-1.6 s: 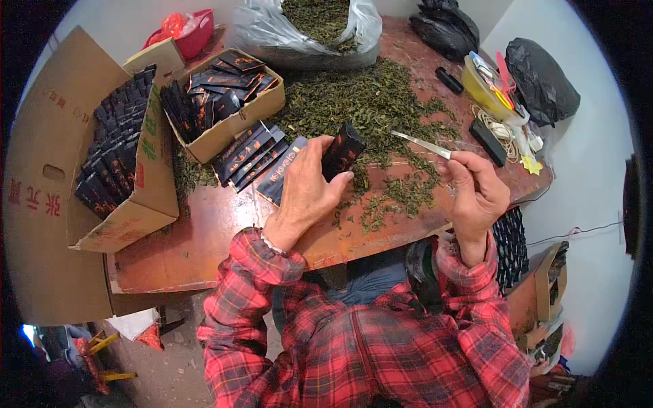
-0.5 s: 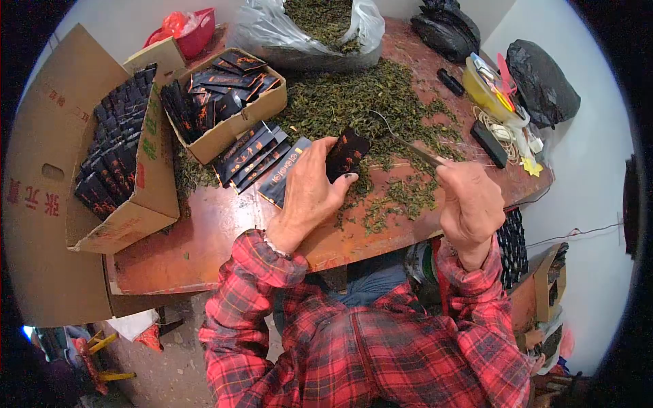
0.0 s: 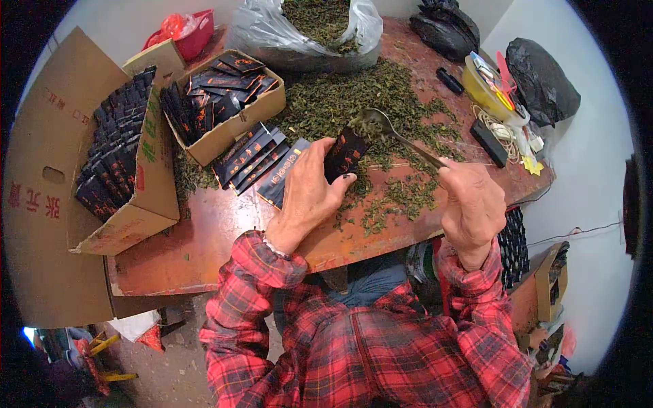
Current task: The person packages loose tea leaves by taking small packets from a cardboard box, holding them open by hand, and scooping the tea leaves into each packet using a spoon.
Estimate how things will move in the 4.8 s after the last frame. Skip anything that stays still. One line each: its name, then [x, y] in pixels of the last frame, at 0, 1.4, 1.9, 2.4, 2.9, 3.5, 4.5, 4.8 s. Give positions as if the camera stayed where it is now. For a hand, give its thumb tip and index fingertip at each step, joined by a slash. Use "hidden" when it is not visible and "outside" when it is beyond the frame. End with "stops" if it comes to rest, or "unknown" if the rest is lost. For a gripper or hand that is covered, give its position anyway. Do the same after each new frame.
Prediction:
metal spoon: [406, 143] [405, 155] [403, 148] [419, 138] [412, 139] [410, 144] stops
right hand: [447, 175]/[446, 167] [428, 163]/[429, 160] [429, 161]/[427, 155] [452, 159]/[453, 152] [452, 164]/[455, 157] [444, 170]/[446, 162] [454, 179]/[450, 164] [449, 179]/[445, 166]

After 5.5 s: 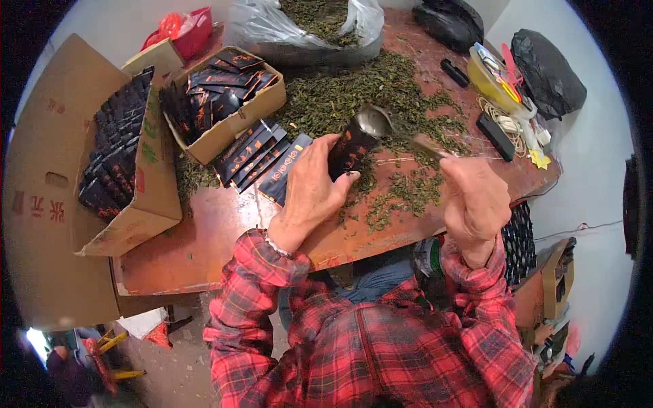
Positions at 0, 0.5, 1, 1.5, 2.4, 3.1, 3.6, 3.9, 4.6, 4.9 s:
metal spoon: [410, 138] [408, 139] [410, 140] [413, 139] [411, 158] [406, 160] stops
black tea packet with orange print: [351, 149] [351, 146] [350, 146] [350, 148] [322, 149] [103, 170] [123, 171] [125, 169] hidden hidden
black tea packet with orange print: [283, 170] [283, 170] [283, 170] [283, 170] [283, 170] [283, 170] [283, 170] [283, 170] [283, 170] [296, 162]
left hand: [353, 173]/[335, 136] [352, 173]/[331, 137] [352, 175]/[333, 137] [352, 175]/[331, 138] [335, 180]/[300, 132] [120, 179]/[95, 169] [139, 184]/[111, 174] [143, 182]/[112, 174] [163, 159]/[139, 137] [288, 189]/[277, 161]
right hand: [453, 176]/[448, 158] [457, 176]/[450, 156] [451, 174]/[452, 160] [455, 171]/[457, 161] [449, 180]/[448, 171] [439, 182]/[436, 174] [436, 181]/[434, 174] stops

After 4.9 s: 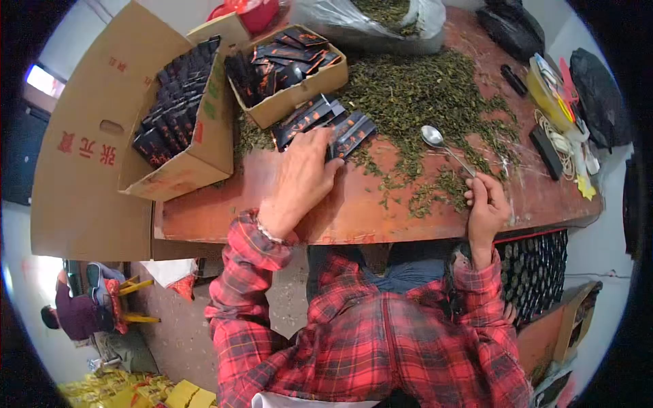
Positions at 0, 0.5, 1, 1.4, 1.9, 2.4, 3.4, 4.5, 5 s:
metal spoon: [452, 154] [453, 155] [453, 154] [455, 159] [443, 187] [425, 150] [440, 132] [428, 113] [422, 111]
black tea packet with orange print: [350, 138] [362, 136] [382, 135] [369, 123] [374, 126] stops
left hand: [338, 161]/[332, 132] [356, 158]/[346, 123] [374, 152]/[371, 113] [365, 140]/[357, 111] stops
right hand: [477, 181]/[476, 173] [475, 179]/[476, 169] [478, 177]/[478, 168] [482, 182]/[481, 176] [474, 203]/[476, 202] [447, 158]/[447, 154] [475, 156]/[473, 149] [463, 142]/[464, 133] [463, 147]/[458, 133]

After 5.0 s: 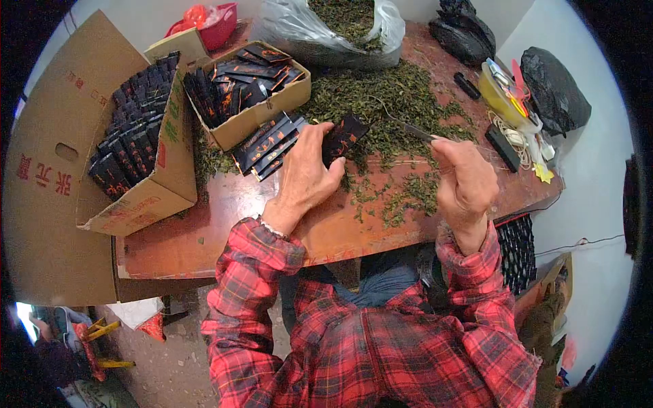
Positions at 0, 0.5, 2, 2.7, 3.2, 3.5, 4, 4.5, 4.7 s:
metal spoon: [400, 122] [400, 120] [387, 160] [388, 140] [395, 135] [401, 129] [410, 123] [401, 124] [398, 125]
right hand: [439, 153]/[437, 141] [442, 156]/[437, 141] [419, 164]/[418, 162] [414, 149]/[415, 145] [425, 148]/[425, 143] [436, 145]/[434, 140] [447, 141]/[448, 137] [439, 145]/[441, 138] [434, 148]/[437, 140]

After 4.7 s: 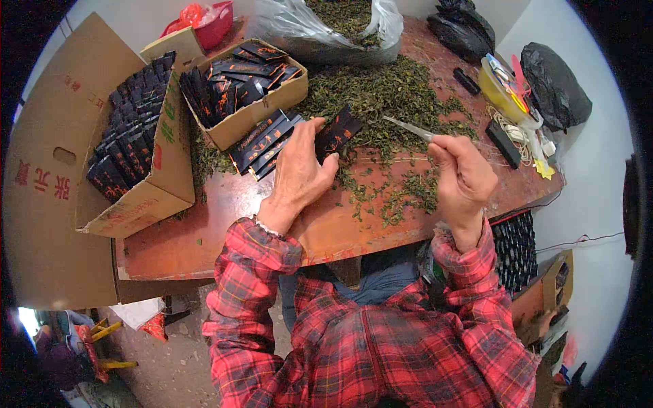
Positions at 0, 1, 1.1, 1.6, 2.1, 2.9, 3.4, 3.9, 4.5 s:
metal spoon: [396, 122] [388, 119] [386, 119] [387, 115] [403, 114] [400, 154] [405, 138] [408, 133] [398, 119]
right hand: [434, 146]/[436, 138] [430, 157]/[425, 140] [429, 158]/[424, 140] [431, 156]/[426, 138] [446, 145]/[446, 135] [427, 154]/[428, 151] [437, 155]/[438, 150] [444, 152]/[447, 147] [435, 141]/[440, 135]

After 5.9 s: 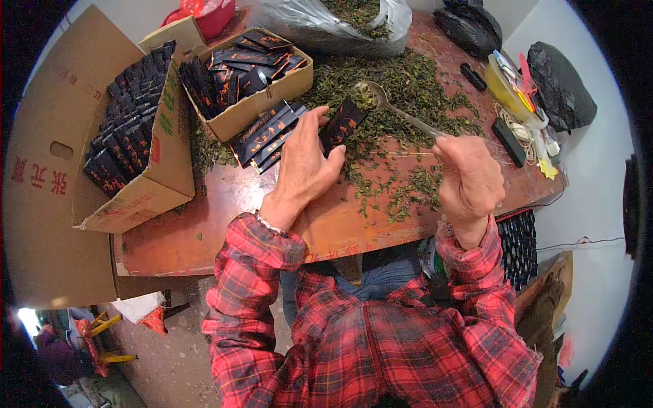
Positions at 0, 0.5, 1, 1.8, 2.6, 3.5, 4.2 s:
metal spoon: [400, 113] [404, 113] [404, 110] [408, 117] [406, 145] stops
black tea packet with orange print: [343, 124] [342, 125] [341, 125] [338, 126] [336, 124] [187, 98] [117, 151]
left hand: [338, 147]/[324, 107] [339, 147]/[324, 107] [337, 146]/[322, 107] [341, 147]/[320, 105] [335, 145]/[314, 103] [215, 135]/[175, 100] [129, 167]/[101, 145]
right hand: [440, 144]/[443, 136] [445, 146]/[446, 136] [449, 145]/[449, 133] [445, 145]/[445, 138] [434, 168]/[436, 163] [432, 171]/[430, 164] [430, 170]/[429, 163]

